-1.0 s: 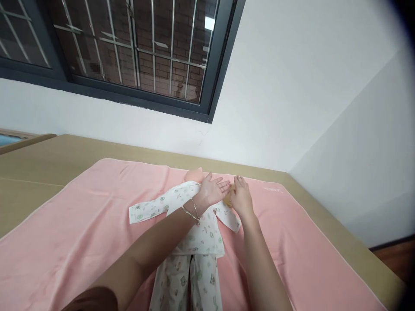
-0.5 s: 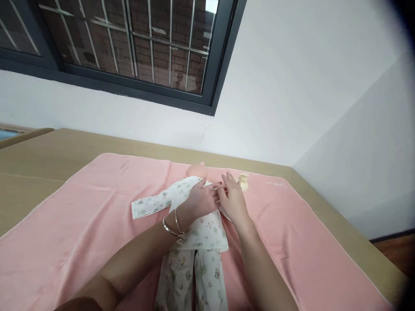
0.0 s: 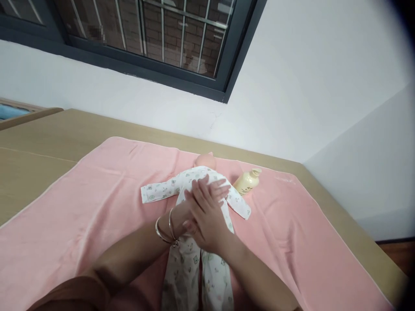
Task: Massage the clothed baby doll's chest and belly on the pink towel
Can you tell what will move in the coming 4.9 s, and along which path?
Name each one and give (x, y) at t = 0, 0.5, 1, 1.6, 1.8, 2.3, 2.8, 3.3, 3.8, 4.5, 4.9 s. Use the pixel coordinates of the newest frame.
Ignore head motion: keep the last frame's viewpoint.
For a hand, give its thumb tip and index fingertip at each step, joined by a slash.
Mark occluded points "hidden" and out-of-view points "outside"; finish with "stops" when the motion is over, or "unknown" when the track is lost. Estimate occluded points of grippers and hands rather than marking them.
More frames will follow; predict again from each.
left hand: (204, 179)/(221, 177) (196, 163)/(220, 169) (191, 163)/(198, 159) (199, 176)/(202, 172) (200, 177)/(201, 173) (204, 184)/(204, 174) (202, 186)/(205, 177) (199, 180)/(199, 173) (200, 182)/(200, 174) (200, 182)/(199, 174) (202, 190)/(200, 183)
right hand: (185, 222)/(184, 192) (173, 247)/(181, 197) (200, 188)/(198, 177) (204, 187)/(202, 176) (205, 189)/(205, 177) (209, 184)/(212, 175) (209, 182)/(211, 173) (209, 187)/(207, 184) (212, 183)/(212, 174) (210, 192)/(206, 194) (212, 183)/(213, 173)

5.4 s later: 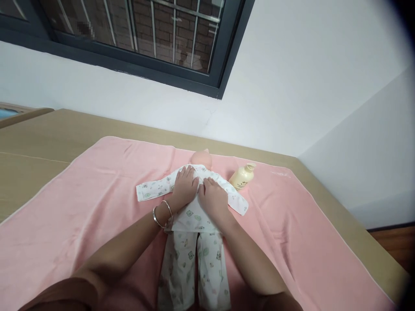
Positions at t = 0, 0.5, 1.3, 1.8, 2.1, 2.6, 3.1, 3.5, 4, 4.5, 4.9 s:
left hand: (195, 178)/(194, 168) (197, 180)/(196, 172) (200, 184)/(199, 175) (198, 181)/(193, 170) (199, 182)/(195, 170) (200, 192)/(200, 179) (196, 181)/(193, 173) (198, 183)/(197, 178) (197, 181)/(196, 171) (195, 182)/(196, 174) (193, 181)/(194, 173)
right hand: (203, 185)/(203, 181) (204, 181)/(207, 170) (207, 180)/(205, 176) (204, 186)/(202, 183) (205, 179)/(207, 169) (205, 179)/(206, 169) (204, 183)/(205, 175) (204, 183)/(206, 174) (203, 182)/(203, 174) (210, 179)/(212, 164) (203, 184)/(199, 172)

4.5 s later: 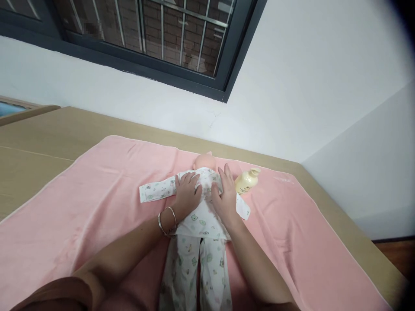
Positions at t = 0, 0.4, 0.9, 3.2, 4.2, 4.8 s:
left hand: (199, 185)/(200, 176) (197, 184)/(198, 175) (196, 183)/(197, 174) (226, 187)/(237, 182) (196, 174)/(201, 169) (194, 179)/(198, 172)
right hand: (215, 183)/(217, 167) (207, 187)/(204, 175) (202, 190)/(197, 180) (206, 213)/(217, 178) (206, 188)/(201, 175) (200, 194)/(196, 181)

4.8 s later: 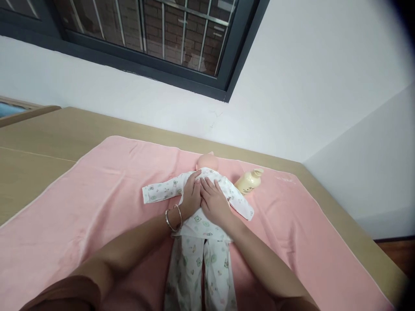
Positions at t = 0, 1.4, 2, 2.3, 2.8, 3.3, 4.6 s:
left hand: (197, 179)/(201, 172) (205, 184)/(206, 174) (206, 185)/(207, 182) (204, 183)/(206, 174) (207, 185)/(208, 175) (204, 185)/(206, 176) (203, 185)/(203, 175)
right hand: (203, 195)/(199, 181) (212, 187)/(212, 178) (214, 189)/(209, 183) (212, 184)/(211, 176) (212, 184)/(213, 173) (212, 188)/(212, 178) (210, 186)/(213, 175)

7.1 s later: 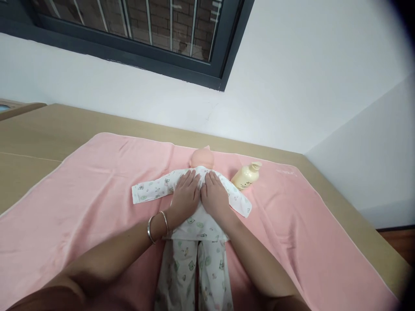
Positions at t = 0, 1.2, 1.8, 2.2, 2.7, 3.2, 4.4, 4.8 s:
left hand: (196, 186)/(200, 176) (197, 183)/(197, 171) (196, 182)/(196, 169) (192, 185)/(194, 172) (190, 185)/(191, 171) (207, 175)/(207, 164) (216, 168)/(238, 181) (231, 196)/(242, 188)
right hand: (205, 184)/(206, 174) (202, 188)/(203, 175) (200, 203)/(202, 186) (204, 184)/(206, 170) (200, 189)/(200, 175) (219, 181)/(218, 165) (201, 203)/(210, 171) (206, 225)/(220, 186)

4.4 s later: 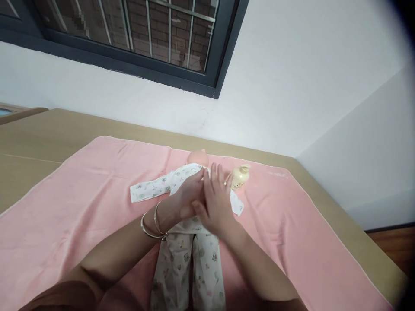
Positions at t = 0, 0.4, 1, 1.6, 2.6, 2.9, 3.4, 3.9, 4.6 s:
left hand: (208, 168)/(228, 180) (219, 191)/(230, 186) unknown
right hand: (194, 200)/(203, 171) (197, 216)/(209, 181) (214, 218)/(221, 186) (200, 184)/(204, 174) (202, 182)/(203, 171) (199, 190)/(198, 180) (203, 180)/(201, 172) (202, 183)/(203, 172) (200, 186)/(199, 179)

